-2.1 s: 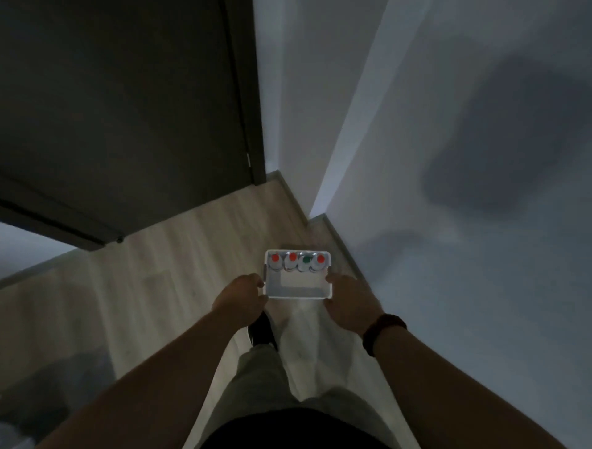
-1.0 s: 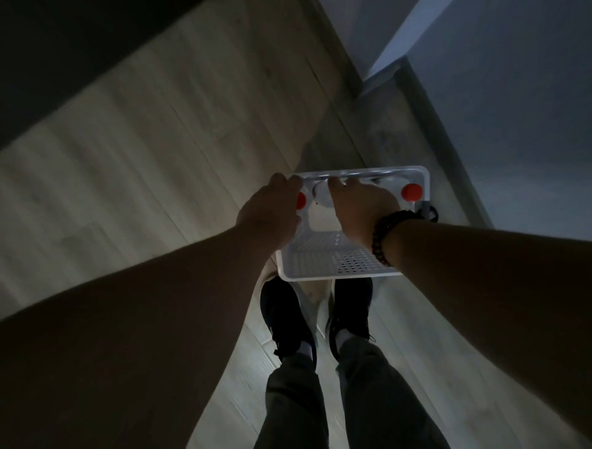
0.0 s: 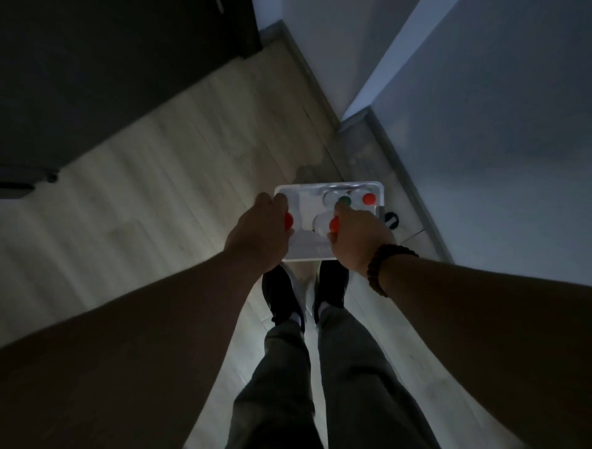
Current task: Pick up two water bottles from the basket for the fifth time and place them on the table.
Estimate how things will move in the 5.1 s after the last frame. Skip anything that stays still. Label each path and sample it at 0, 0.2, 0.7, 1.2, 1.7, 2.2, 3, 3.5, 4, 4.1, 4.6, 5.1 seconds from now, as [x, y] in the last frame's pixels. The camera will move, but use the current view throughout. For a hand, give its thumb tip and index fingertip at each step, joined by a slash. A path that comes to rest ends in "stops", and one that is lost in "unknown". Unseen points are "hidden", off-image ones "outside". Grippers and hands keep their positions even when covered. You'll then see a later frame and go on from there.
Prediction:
red-capped water bottle: [289, 220] [281, 237] hidden hidden hidden hidden hidden hidden hidden hidden hidden hidden
red-capped water bottle: [327, 224] [352, 236] hidden hidden hidden hidden hidden hidden hidden hidden hidden hidden
right hand: [333, 229]/[333, 210] [354, 235]/[362, 208] unknown

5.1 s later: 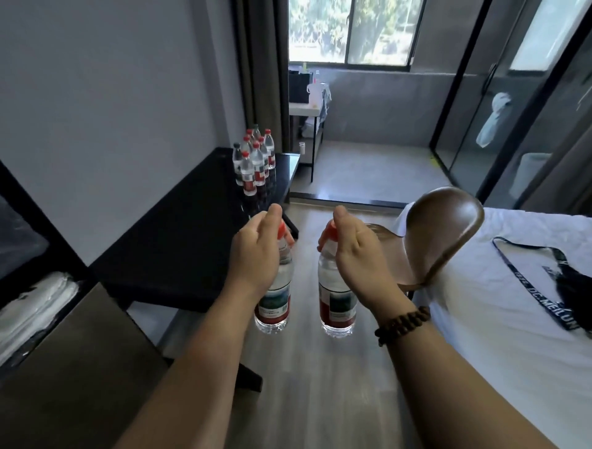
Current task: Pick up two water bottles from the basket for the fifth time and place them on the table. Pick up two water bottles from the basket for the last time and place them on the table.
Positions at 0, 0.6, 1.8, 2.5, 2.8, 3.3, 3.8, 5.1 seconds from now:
red-capped water bottle: [275, 285] [258, 168] [216, 150] [230, 153] [232, 156] [233, 157] hidden hidden
red-capped water bottle: [337, 285] [287, 167] [224, 153] [231, 155] [232, 155] [236, 151] hidden hidden
left hand: [275, 203]/[283, 237] [260, 148]/[255, 148] [217, 151]/[208, 148] [229, 157]/[223, 155] [233, 160]/[224, 158] [219, 167]/[202, 166] [216, 248]/[204, 263] unknown
right hand: [341, 205]/[324, 242] [274, 147]/[279, 149] [218, 151]/[216, 151] [226, 155]/[223, 154] [225, 154]/[222, 155] [219, 152]/[198, 149] [222, 225]/[206, 233] unknown

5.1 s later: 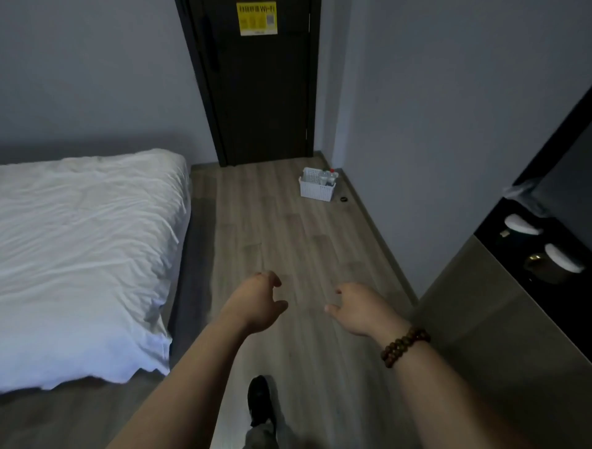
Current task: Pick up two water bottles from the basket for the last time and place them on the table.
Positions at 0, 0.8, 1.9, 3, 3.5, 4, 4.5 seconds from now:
green-capped water bottle: [324, 180] [324, 180] [324, 180] [324, 180] [324, 180] [320, 170] [328, 121]
red-capped water bottle: [331, 178] [331, 178] [331, 178] [331, 178] [331, 178] [331, 168] [339, 120]
left hand: [286, 301]/[278, 280] [289, 147]/[287, 144] [313, 114]/[311, 116] [322, 168]/[320, 166] [325, 176]/[325, 174] [322, 164]/[322, 163] [329, 113]/[330, 115]
right hand: [325, 304]/[338, 297] [310, 152]/[318, 157] [332, 112]/[334, 117] [330, 168]/[335, 168] [328, 173]/[331, 173] [329, 163]/[332, 164] [337, 112]/[341, 114]

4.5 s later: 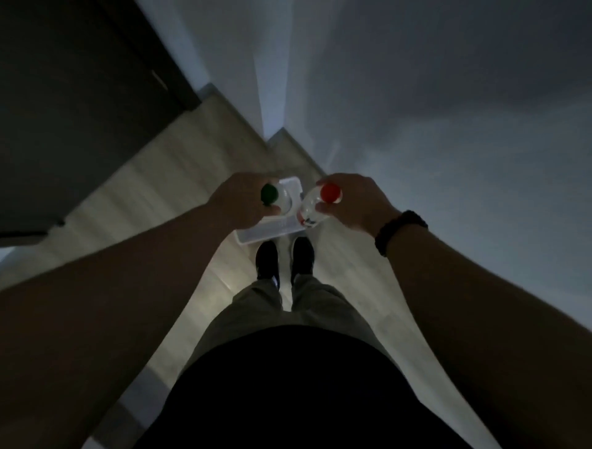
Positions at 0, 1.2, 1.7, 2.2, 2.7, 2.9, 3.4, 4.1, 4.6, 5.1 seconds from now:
green-capped water bottle: [277, 198] hidden hidden hidden outside outside outside outside outside outside
red-capped water bottle: [318, 204] hidden outside hidden outside outside outside outside outside outside

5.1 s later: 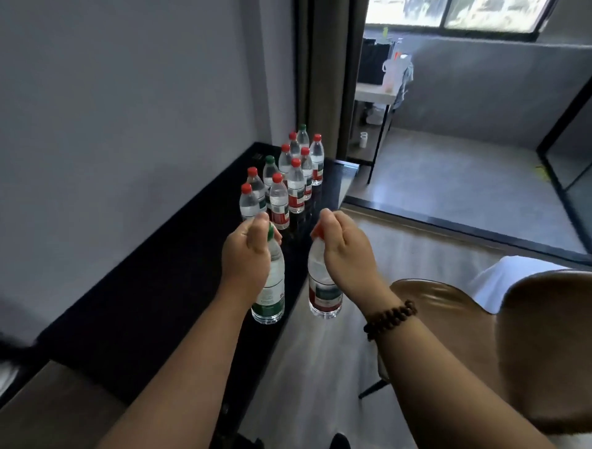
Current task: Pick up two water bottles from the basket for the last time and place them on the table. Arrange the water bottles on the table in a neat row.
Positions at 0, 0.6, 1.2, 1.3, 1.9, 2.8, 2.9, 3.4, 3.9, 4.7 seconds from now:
red-capped water bottle: [249, 206] [249, 206] [249, 206] [249, 206] [249, 206] [211, 255] [209, 273] [208, 299] [184, 314] [173, 306]
green-capped water bottle: [269, 280] [250, 233] [253, 231] [254, 230] [249, 234] stops
red-capped water bottle: [324, 273] [283, 196] [269, 192] [270, 192] [284, 185] [284, 218] [272, 228] [248, 250] [237, 266] [207, 276]
left hand: [261, 215]/[276, 243] [230, 186]/[244, 202] [237, 201]/[249, 208] [240, 203]/[250, 209] [242, 196]/[238, 194] [205, 232]/[199, 230] [201, 250]/[196, 246] [197, 287]/[199, 280] [229, 303]/[198, 322] [211, 311]/[188, 324]
right hand: [326, 211]/[316, 237] [275, 172]/[273, 189] [263, 182]/[263, 196] [262, 184]/[263, 197] [264, 192]/[266, 197] [266, 235]/[259, 234] [255, 241]/[250, 242] [234, 254]/[230, 259] [249, 295]/[230, 266] [222, 301]/[218, 282]

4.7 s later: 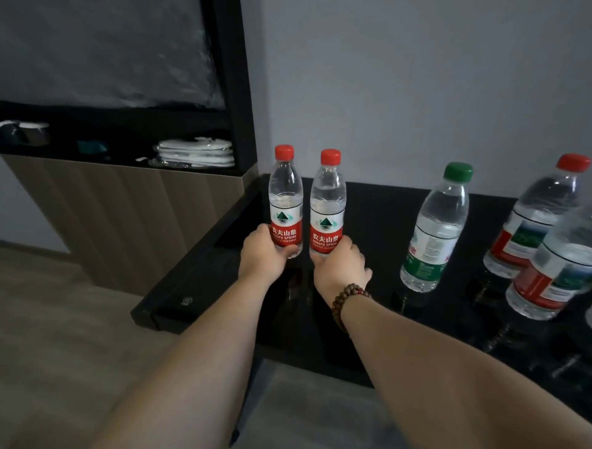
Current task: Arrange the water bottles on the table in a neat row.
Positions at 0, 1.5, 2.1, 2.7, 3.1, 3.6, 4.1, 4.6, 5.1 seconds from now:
red-capped water bottle: [286, 202] [298, 146] [301, 141] stops
red-capped water bottle: [532, 219] [532, 219] [532, 219] [532, 219] [532, 219] [515, 223] [502, 217] [479, 216] [441, 205]
red-capped water bottle: [327, 206] [319, 147] [321, 142] stops
red-capped water bottle: [558, 266] [558, 266] [558, 266] [558, 266] [558, 266] [549, 264] [555, 265] [549, 256] [490, 215]
left hand: [298, 248]/[276, 231] [301, 181]/[289, 172] [256, 154]/[251, 148] [440, 90]/[419, 96] outside [561, 160]/[577, 150] [535, 159]/[561, 156] [524, 173]/[522, 160] [457, 168]/[463, 157]
right hand: [316, 254]/[341, 241] [305, 180]/[324, 176] [286, 164]/[296, 164] [546, 117]/[551, 123] outside [582, 176]/outside outside outside [518, 159]/[518, 152]

